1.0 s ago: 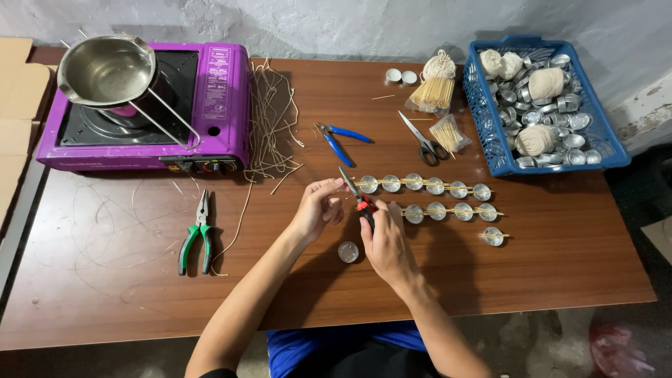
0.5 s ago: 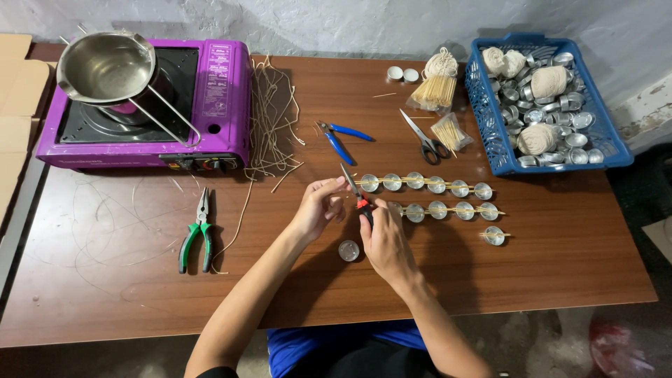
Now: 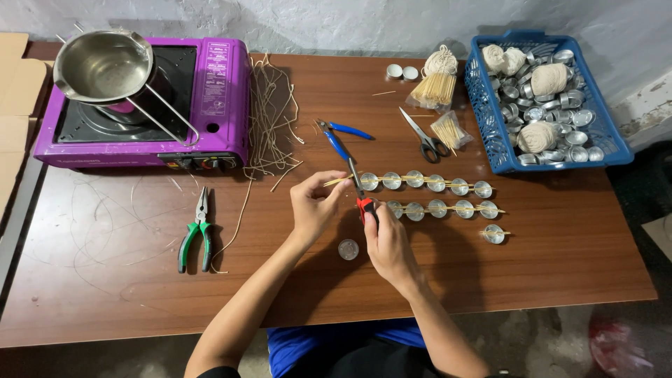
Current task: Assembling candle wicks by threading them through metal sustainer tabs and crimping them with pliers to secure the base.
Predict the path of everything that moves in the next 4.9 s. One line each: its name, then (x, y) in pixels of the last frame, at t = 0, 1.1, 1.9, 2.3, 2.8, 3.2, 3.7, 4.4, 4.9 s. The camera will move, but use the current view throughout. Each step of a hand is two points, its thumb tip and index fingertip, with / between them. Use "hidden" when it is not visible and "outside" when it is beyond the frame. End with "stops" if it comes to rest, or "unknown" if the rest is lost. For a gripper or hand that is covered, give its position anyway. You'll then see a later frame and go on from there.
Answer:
red and black pliers: (363, 200) (360, 200) (361, 199) (361, 198) (361, 200) (361, 198) (394, 119) (385, 119) (386, 120)
thin wooden wick-holder sticks: (337, 181) (333, 178) (334, 177) (334, 177) (333, 178) (331, 173) (318, 168) (325, 182) (322, 184)
left hand: (349, 183)/(343, 174) (345, 176)/(342, 171) (345, 176)/(341, 169) (345, 175)/(342, 169) (345, 176)/(342, 171) (340, 171)/(337, 167) (323, 168)/(313, 156) (330, 186)/(326, 181) (278, 195)/(273, 183)
right hand: (366, 216)/(367, 215) (365, 215)/(365, 222) (363, 214)/(365, 216) (362, 215)/(367, 216) (362, 215)/(363, 212) (363, 212)/(368, 214) (390, 129)/(409, 124) (379, 133)/(396, 124) (370, 151)/(371, 141)

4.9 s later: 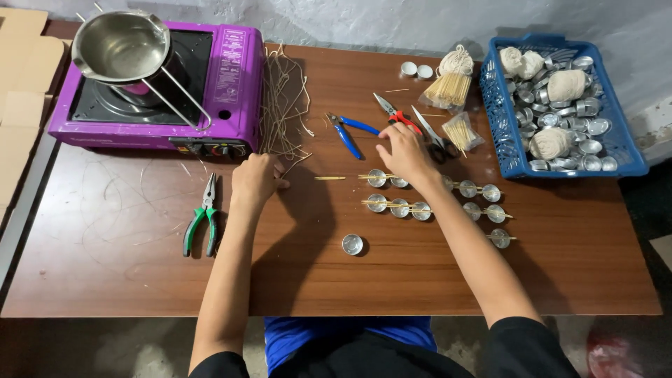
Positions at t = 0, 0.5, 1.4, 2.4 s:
short piece of wick string: (294, 164) (300, 166) (312, 145) (326, 158)
black-handled scissors: (435, 138) (435, 138) (438, 136) (354, 184)
left hand: (284, 187)/(280, 175) (296, 172)/(289, 164) (311, 148)/(313, 144) (324, 162)/(309, 158)
right hand: (380, 148)/(381, 139) (365, 142)/(369, 133) (441, 151)/(444, 139) (350, 207)/(348, 201)

